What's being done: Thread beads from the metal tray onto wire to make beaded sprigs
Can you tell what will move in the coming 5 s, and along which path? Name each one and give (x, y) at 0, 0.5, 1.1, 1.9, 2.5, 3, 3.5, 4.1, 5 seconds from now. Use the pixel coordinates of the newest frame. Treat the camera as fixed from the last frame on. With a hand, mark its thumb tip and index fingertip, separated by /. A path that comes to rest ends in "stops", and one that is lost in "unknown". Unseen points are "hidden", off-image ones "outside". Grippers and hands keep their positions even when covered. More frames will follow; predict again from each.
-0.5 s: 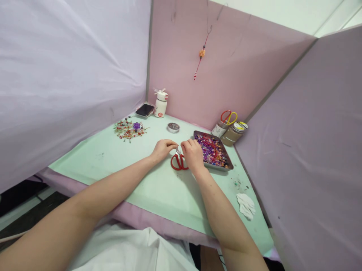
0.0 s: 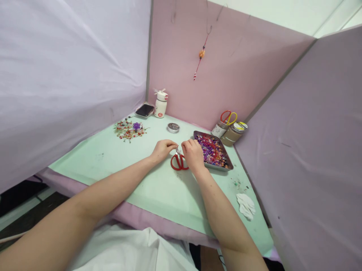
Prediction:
left hand: (178, 146)/(179, 146) (177, 146)/(179, 147) (177, 146)/(179, 148) (177, 151)/(180, 154) (178, 150)/(180, 152) (178, 151)/(178, 150) (177, 146)/(176, 147) (174, 142)/(172, 142) (171, 139)/(169, 139)
right hand: (183, 145)/(182, 147) (182, 145)/(181, 148) (182, 145)/(181, 148) (181, 150)/(179, 147) (181, 150)/(180, 152) (182, 149)/(181, 153) (183, 147)/(181, 150) (186, 146)/(185, 148) (188, 141)/(191, 143)

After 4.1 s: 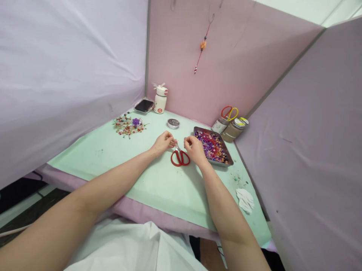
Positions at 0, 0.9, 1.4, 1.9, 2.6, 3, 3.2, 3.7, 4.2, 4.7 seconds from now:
thin wire sprig with pale beads: (177, 146) (177, 139) (178, 145) (178, 146) (178, 147) (178, 148) (178, 149) (178, 149) stops
left hand: (174, 137)/(172, 138) (171, 135)/(169, 135) (177, 137)/(174, 137) (180, 141)/(176, 139) (181, 143)/(178, 144) (180, 144)/(177, 145) (181, 146)/(178, 147) stops
right hand: (186, 141)/(185, 144) (188, 137)/(191, 139) (183, 139)/(186, 141) (180, 140)/(181, 142) (185, 136)/(185, 138) (180, 148)/(182, 153) (181, 146)/(181, 151) (180, 145)/(179, 148) (181, 143)/(182, 138) (182, 141)/(184, 137)

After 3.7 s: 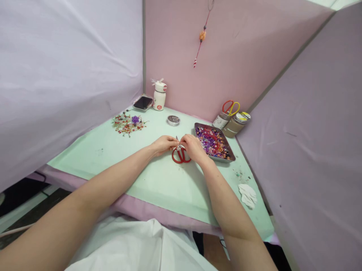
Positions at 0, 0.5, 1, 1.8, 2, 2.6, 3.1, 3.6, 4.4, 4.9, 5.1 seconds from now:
left hand: (182, 144)/(180, 145) (182, 144)/(181, 144) (183, 143)/(181, 143) (179, 134)/(176, 136) (178, 133)/(174, 135) (173, 136)/(170, 134) (173, 136)/(171, 134) (174, 137)/(172, 135) (182, 139)/(180, 141) stops
right hand: (181, 142)/(180, 145) (182, 140)/(183, 135) (183, 138)/(185, 134) (175, 145)/(177, 139) (176, 144)/(178, 140) (176, 146)/(179, 142) (175, 145)/(179, 143) (176, 144)/(179, 144) (181, 137)/(180, 137) (182, 136)/(182, 138) (183, 136)/(184, 137)

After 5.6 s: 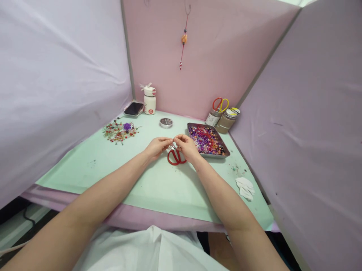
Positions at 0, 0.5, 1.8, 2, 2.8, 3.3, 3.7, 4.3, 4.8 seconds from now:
right hand: (173, 138)/(175, 140) (172, 141)/(173, 139) (167, 147)/(170, 143) (167, 146)/(170, 143) (175, 139)/(175, 141) (198, 127)/(196, 128) (202, 137)/(199, 138) (201, 140)/(198, 141) (198, 139)/(194, 140)

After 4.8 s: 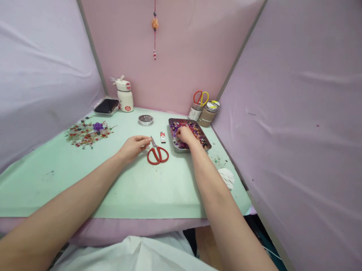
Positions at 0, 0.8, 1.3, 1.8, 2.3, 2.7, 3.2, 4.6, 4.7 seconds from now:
right hand: (180, 135)/(176, 137) (155, 136)/(155, 134) (152, 137)/(154, 136) stops

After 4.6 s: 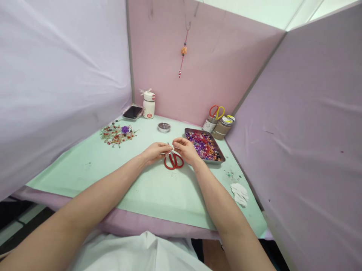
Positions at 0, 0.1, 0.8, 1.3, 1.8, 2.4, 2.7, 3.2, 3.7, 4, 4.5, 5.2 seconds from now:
thin wire sprig with pale beads: (171, 150) (171, 149) (171, 150) (171, 150) (172, 150) (168, 147) (168, 147) (166, 146) (165, 146) (163, 145) (168, 145) (171, 147)
left hand: (174, 148)/(172, 149) (174, 148)/(172, 149) (174, 148)/(173, 150) (174, 149)/(172, 150) (174, 149)/(173, 150) (173, 143)/(171, 144) (172, 143)/(169, 143) (172, 141)/(168, 141) (169, 140)/(166, 141) (168, 139)/(165, 141) (171, 141)/(169, 142) (173, 144)/(171, 146)
right hand: (173, 144)/(174, 142) (173, 144)/(174, 142) (173, 144)/(173, 142) (172, 145)/(173, 143) (172, 146)/(172, 144) (203, 132)/(204, 131) (198, 144)/(196, 144) (196, 147)/(195, 147) (196, 149)/(195, 149) (197, 143)/(196, 143) (177, 138)/(178, 137) (175, 140)/(175, 139)

